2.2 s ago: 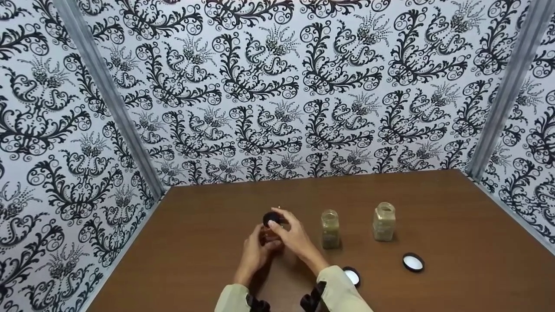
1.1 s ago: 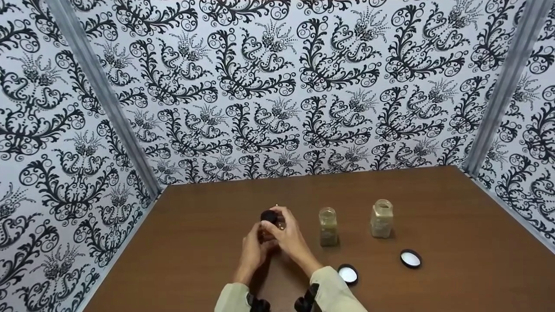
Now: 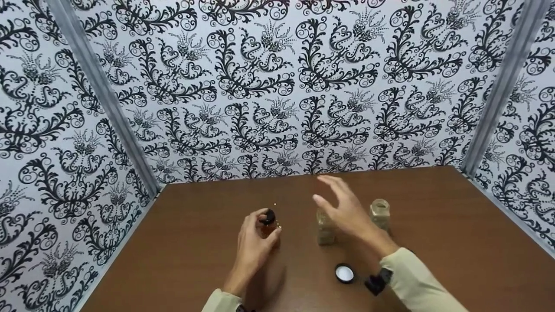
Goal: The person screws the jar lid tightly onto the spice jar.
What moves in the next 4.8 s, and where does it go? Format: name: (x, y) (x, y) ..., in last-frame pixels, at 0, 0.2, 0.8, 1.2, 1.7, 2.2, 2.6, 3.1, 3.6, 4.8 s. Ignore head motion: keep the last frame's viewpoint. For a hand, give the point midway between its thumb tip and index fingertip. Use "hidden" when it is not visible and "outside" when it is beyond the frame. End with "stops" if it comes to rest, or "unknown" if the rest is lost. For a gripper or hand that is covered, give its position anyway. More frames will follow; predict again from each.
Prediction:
black jar lid: (344, 273) (344, 273) (344, 273) (344, 273) (345, 273) (346, 276) (342, 267) (336, 252) (320, 228) (325, 212)
left hand: (275, 223) (287, 223) (313, 228) (316, 228) (324, 225) (330, 227) stops
right hand: (317, 189) (330, 192) (350, 216) (348, 234) (338, 271) (341, 283) (338, 272) (336, 257) (320, 233) (326, 217)

